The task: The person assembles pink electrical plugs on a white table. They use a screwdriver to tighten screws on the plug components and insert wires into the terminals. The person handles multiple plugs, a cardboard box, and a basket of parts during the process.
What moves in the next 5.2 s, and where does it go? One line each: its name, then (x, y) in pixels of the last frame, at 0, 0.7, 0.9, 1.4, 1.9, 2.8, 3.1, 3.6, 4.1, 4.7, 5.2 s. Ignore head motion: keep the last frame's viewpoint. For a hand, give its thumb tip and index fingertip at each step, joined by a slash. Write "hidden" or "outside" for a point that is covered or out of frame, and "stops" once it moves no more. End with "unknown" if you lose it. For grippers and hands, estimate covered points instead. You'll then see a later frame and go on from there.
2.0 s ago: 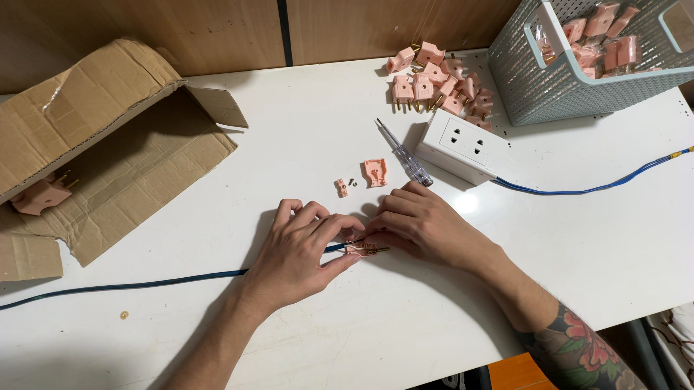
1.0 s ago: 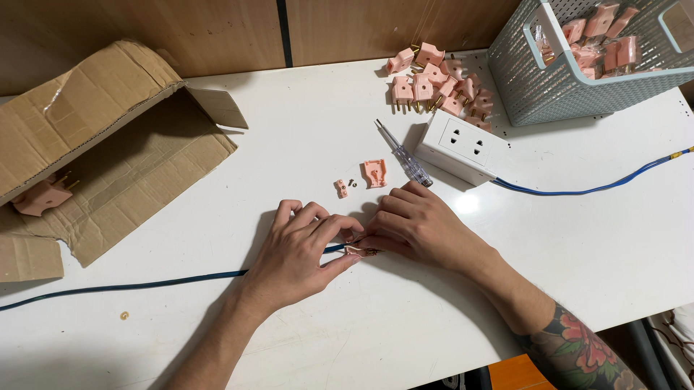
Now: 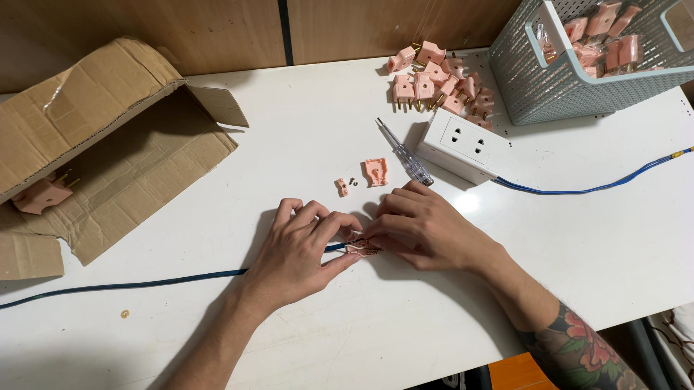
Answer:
clear-handled tester screwdriver: (406, 154) (406, 154) (406, 154) (406, 154) (406, 154) (406, 154) (406, 154) (406, 154) (404, 164) (405, 205) (396, 221)
left hand: (358, 253)/(357, 231) (358, 253)/(357, 232) (358, 253)/(357, 232) (357, 253)/(358, 231) (358, 253)/(358, 230) (363, 254)/(353, 233) (359, 253)/(359, 229) (357, 255)/(358, 229) (365, 250)/(363, 242) stops
right hand: (370, 244)/(371, 236) (368, 243)/(370, 233) (366, 247)/(370, 231) (368, 245)/(371, 233) (369, 242)/(373, 234) (374, 239)/(377, 234) (371, 239)/(375, 234) (370, 239)/(379, 229) (416, 179)/(423, 169) (414, 205)/(404, 191) (406, 220)/(392, 214)

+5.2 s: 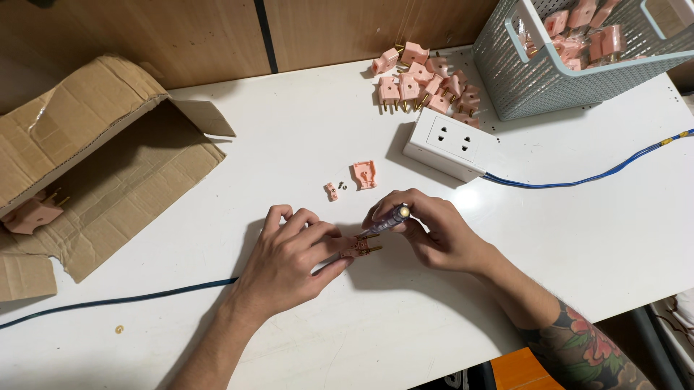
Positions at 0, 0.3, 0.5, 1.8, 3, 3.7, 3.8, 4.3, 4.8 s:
clear-handled tester screwdriver: (383, 223) (384, 225) (384, 228) hidden hidden (405, 164) (399, 161) (393, 162) (393, 162)
dark blue cable: (163, 294) (163, 293) (162, 293) (165, 293) (186, 291) (156, 289) (157, 292) (162, 294) (173, 288)
left hand: (349, 253)/(351, 248) (349, 253)/(349, 250) (349, 253)/(349, 248) (351, 255)/(348, 247) (362, 255)/(344, 225) (353, 258)/(347, 246) (352, 255)/(345, 250) (349, 244)/(347, 243) (346, 238)/(344, 245)
right hand: (393, 221)/(379, 217) (394, 224)/(379, 222) (393, 228)/(376, 224) (380, 243)/(371, 234) (382, 234)/(373, 215) (414, 182)/(408, 173) (410, 186)/(403, 173) (369, 247)/(373, 236) (368, 242)/(379, 233)

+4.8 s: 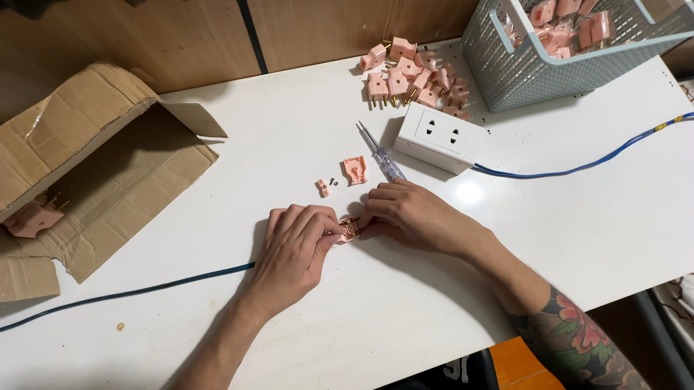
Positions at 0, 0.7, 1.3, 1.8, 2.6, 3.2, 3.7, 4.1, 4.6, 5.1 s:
brass plug pin: (356, 235) (353, 235) (354, 232) (352, 228) (351, 227) (350, 225) (351, 220) (351, 216) (352, 220) (351, 226)
left hand: (336, 233)/(336, 239) (348, 240)/(354, 226) (348, 237)/(346, 235) (345, 234)/(343, 235) (347, 233)/(350, 226) (341, 230)/(339, 225) (339, 229)/(338, 227) (340, 227)/(341, 224) stops
right hand: (360, 237)/(370, 227) (362, 238)/(370, 232) (360, 234)/(359, 229) (356, 234)/(354, 225) (356, 230)/(361, 226) (350, 240)/(351, 223) (344, 232)/(342, 228) (352, 224)/(353, 219) (355, 228)/(359, 221) (353, 232)/(357, 223)

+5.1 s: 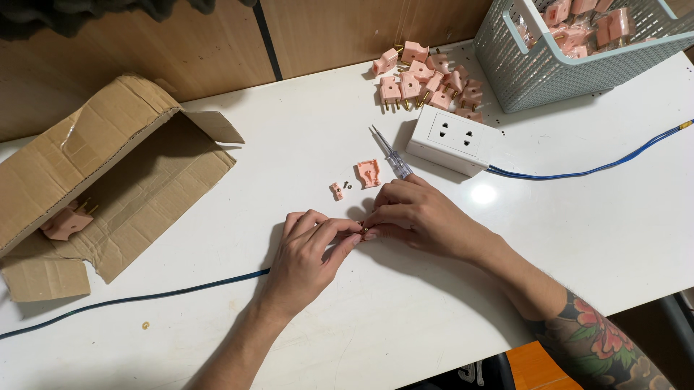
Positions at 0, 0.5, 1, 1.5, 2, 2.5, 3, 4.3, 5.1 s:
right hand: (367, 236)/(371, 227) (365, 235)/(370, 226) (366, 234)/(371, 227) (368, 230)/(370, 226) (375, 231)/(367, 221) (374, 232)/(368, 222) (373, 232)/(369, 222) (372, 230)/(370, 221) (381, 219)/(383, 213)

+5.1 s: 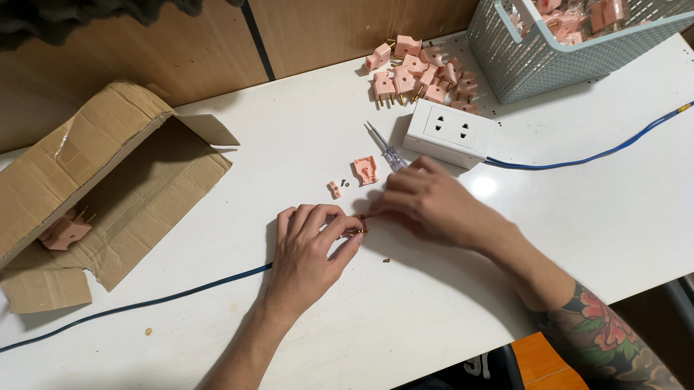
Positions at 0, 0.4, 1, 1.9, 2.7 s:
right hand: (379, 216)/(381, 210) (387, 209)/(389, 200) (380, 203)/(385, 193) (382, 226)/(377, 220) (376, 226)/(369, 221)

